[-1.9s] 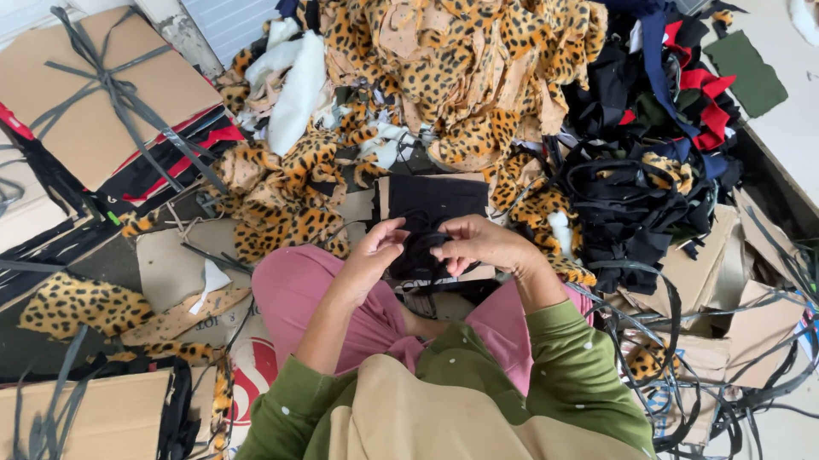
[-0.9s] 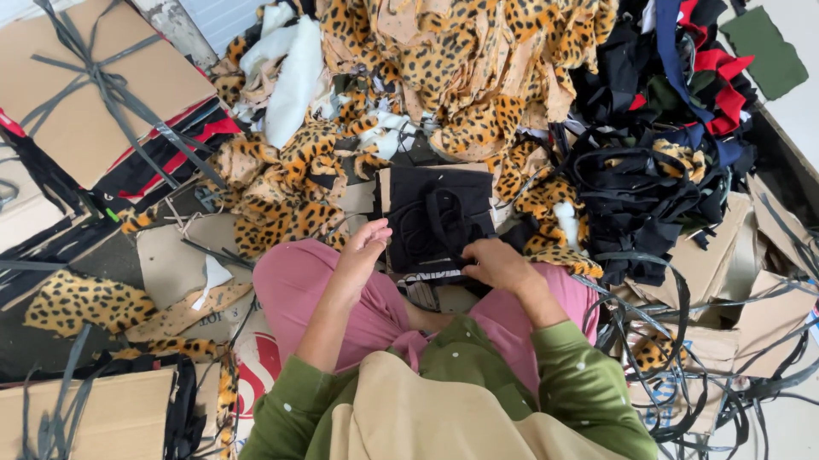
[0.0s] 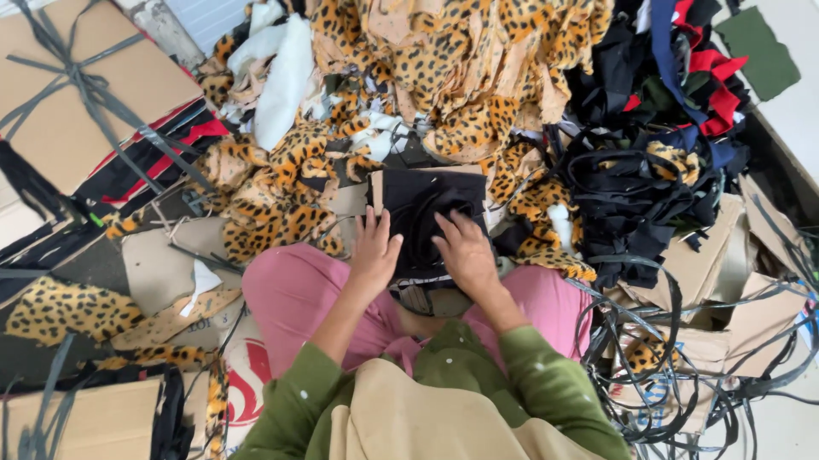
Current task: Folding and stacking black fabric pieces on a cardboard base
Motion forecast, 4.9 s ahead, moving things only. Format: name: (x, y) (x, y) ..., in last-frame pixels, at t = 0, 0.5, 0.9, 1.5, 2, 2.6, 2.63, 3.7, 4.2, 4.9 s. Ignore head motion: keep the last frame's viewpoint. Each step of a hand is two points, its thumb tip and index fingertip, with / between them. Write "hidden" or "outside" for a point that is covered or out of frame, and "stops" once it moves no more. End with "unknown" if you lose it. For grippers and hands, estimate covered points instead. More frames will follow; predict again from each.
small black fabric scrap: (509, 239) (509, 239) (509, 239) (509, 239) (500, 202) (428, 260) (427, 260) hidden hidden hidden
left hand: (400, 234)/(385, 210) (419, 220)/(409, 195) (417, 222)/(408, 196) (458, 238)/(448, 207) (445, 234)/(432, 204) (418, 267)/(423, 257) (419, 268)/(425, 257) (411, 217)/(399, 195) (410, 221)/(395, 198) (546, 241)/(532, 212)
right hand: (434, 237)/(436, 213) (420, 218)/(422, 193) (418, 220)/(419, 193) (498, 252)/(516, 234) (513, 208)/(513, 217) (450, 225)/(409, 239) (446, 223)/(408, 242) (409, 219)/(409, 195) (408, 221)/(404, 195) (565, 230)/(580, 216)

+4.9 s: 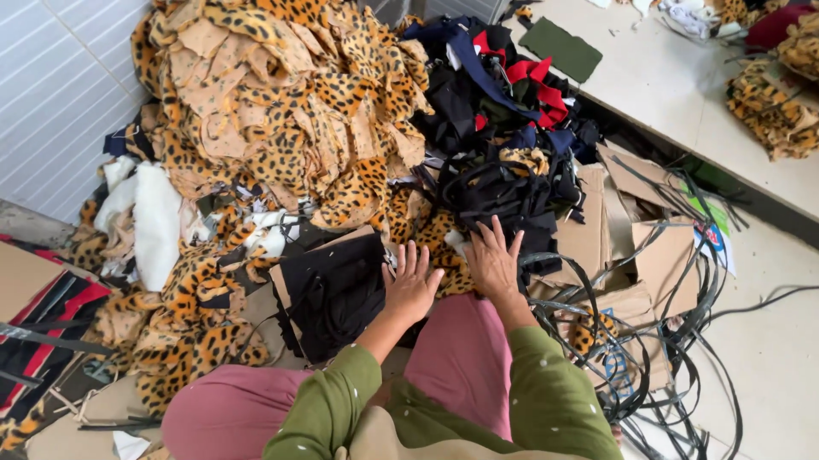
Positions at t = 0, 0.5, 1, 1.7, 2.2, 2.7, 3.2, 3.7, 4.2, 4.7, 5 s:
wide black fabric piece: hidden hidden hidden (535, 185) (404, 285) (380, 314) (357, 350) (330, 300) (342, 302) (327, 300) (315, 303)
tangle of black fabric scraps: (502, 204) (485, 232) (487, 225) (499, 212) (483, 231) (492, 235) stops
left hand: (442, 269)/(425, 246) (441, 279)/(441, 267) (388, 289)/(389, 276) (376, 281)/(381, 273) (414, 282)/(411, 270) (363, 319)/(364, 304) (348, 345)/(349, 319) (340, 340)/(334, 327) (357, 337)/(348, 327) (346, 351)/(346, 345) (312, 345)/(310, 346)
right hand: (463, 249)/(471, 232) (443, 297)/(441, 282) (437, 273)/(437, 261) (574, 159)/(576, 172) (383, 338)/(378, 325) (479, 232)/(489, 226) (345, 304)/(350, 294) (309, 267)/(312, 263) (305, 271)/(309, 264) (294, 271)/(286, 256) (307, 292)/(293, 271)

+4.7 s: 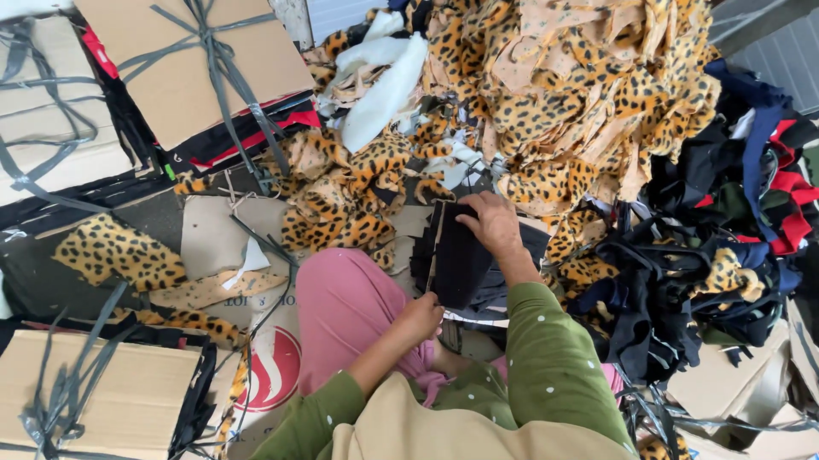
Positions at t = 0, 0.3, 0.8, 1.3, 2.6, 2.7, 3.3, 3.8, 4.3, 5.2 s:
black fabric panel: hidden hidden hidden hidden (499, 296) (501, 300) (517, 281) (489, 242) (487, 264) (462, 244)
left hand: (444, 311)/(441, 304) (438, 293)/(432, 290) (457, 276)/(449, 246) (454, 275)/(445, 246) (511, 294)/(509, 280) (509, 297)/(511, 283) (499, 309)/(499, 288) (455, 256)/(472, 265) (458, 273)/(450, 255) (474, 296)/(471, 265)
right hand: (457, 217)/(460, 200) (469, 248)/(472, 223) (453, 249)/(455, 223) (454, 245)/(455, 221) (578, 315)/(545, 309) (546, 286)/(509, 292) (545, 272)/(538, 269) (548, 232)/(535, 230) (515, 246)/(509, 252) (475, 254)/(491, 229)

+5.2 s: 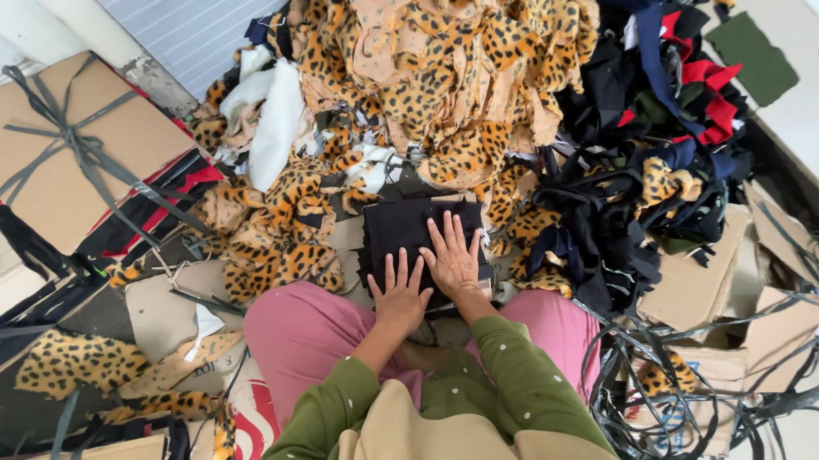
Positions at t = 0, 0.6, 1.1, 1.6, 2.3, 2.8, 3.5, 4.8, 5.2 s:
narrow black fabric piece: hidden hidden hidden (673, 248) (478, 245) (440, 267) (453, 243) stops
irregular black fabric piece: hidden hidden hidden hidden hidden hidden hidden (594, 285) (482, 309)
left hand: (431, 288)/(420, 259) (433, 285)/(419, 256) (498, 302)/(488, 266) (495, 287)/(480, 253) (465, 286)/(470, 253) (435, 299)/(438, 277) (416, 282)/(403, 254) (508, 297)/(504, 266) (494, 294)/(486, 282)
right hand: (420, 248)/(429, 218) (420, 248)/(428, 218) (577, 261)/(582, 252) (692, 246)/(711, 229) (497, 220)/(502, 204) (447, 249)/(449, 235) (414, 253)/(417, 228) (609, 291)/(612, 285) (484, 311)/(484, 293)

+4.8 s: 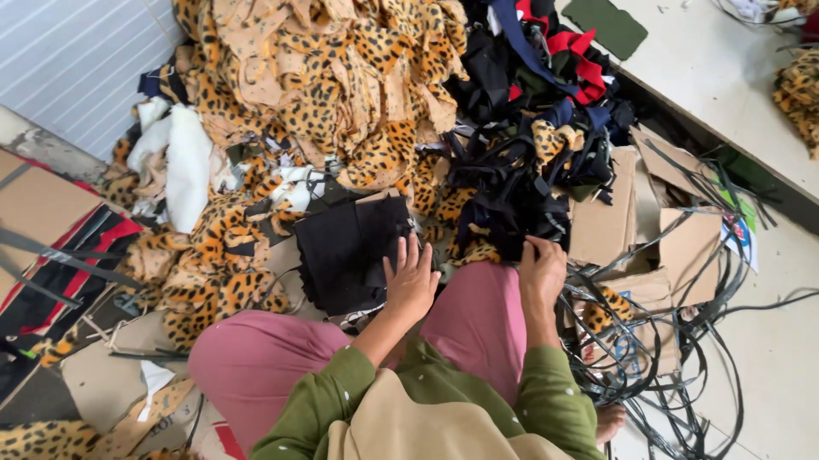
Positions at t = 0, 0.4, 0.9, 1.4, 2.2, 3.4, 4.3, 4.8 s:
irregular black fabric piece: (514, 243) (410, 287) (387, 297) (372, 289) (355, 256) (355, 248) stops
left hand: (437, 271)/(429, 245) (413, 268)/(413, 263) (394, 293)/(388, 270) (359, 296)/(352, 270) (336, 277)/(318, 253) (362, 272)/(347, 247) (395, 269)/(380, 240) (445, 255)/(435, 222)
right hand: (527, 244)/(529, 238) (413, 287)/(410, 271) (385, 248)/(380, 258) (387, 256)/(390, 248) (358, 254)/(367, 234) (350, 246)/(349, 223) (470, 227)/(483, 210) (503, 219)/(507, 207)

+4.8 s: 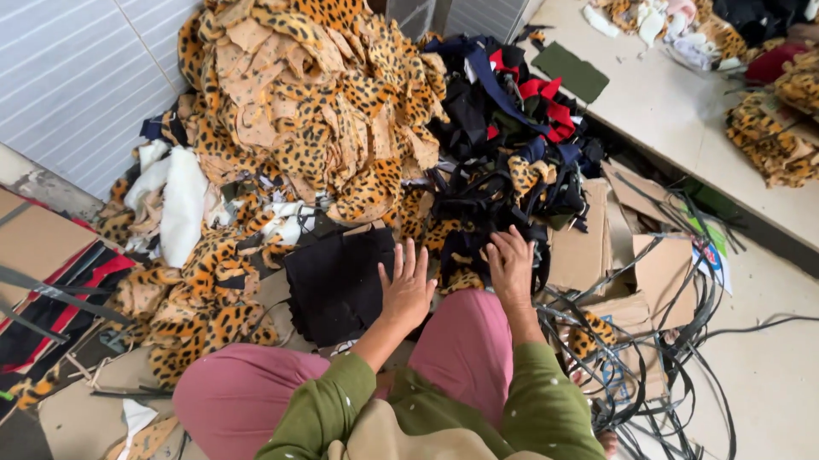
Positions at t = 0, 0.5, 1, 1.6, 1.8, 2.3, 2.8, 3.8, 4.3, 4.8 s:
long black fabric piece: hidden (378, 309) (353, 285) (346, 270) stops
navy blue fabric strip: (463, 247) (463, 247) (463, 247) (463, 247) (463, 247) (463, 247) (463, 247) (467, 235) (469, 205) (499, 209)
left hand: (434, 281)/(424, 249) (374, 314)/(378, 290) (328, 298)/(336, 286) (293, 316)/(270, 296) (306, 309)/(283, 287) (350, 297)/(336, 269) (349, 299)/(337, 276) (385, 295)/(366, 258) (396, 297)/(378, 259) (354, 305)/(339, 277)
right hand: (488, 246)/(491, 234) (381, 329)/(369, 313) (392, 279)/(391, 268) (375, 243)/(376, 235) (394, 235)/(396, 226) (341, 272)/(344, 246) (340, 275)/(341, 254) (480, 241)/(482, 237) (498, 202)/(517, 184) (439, 258)/(450, 266)

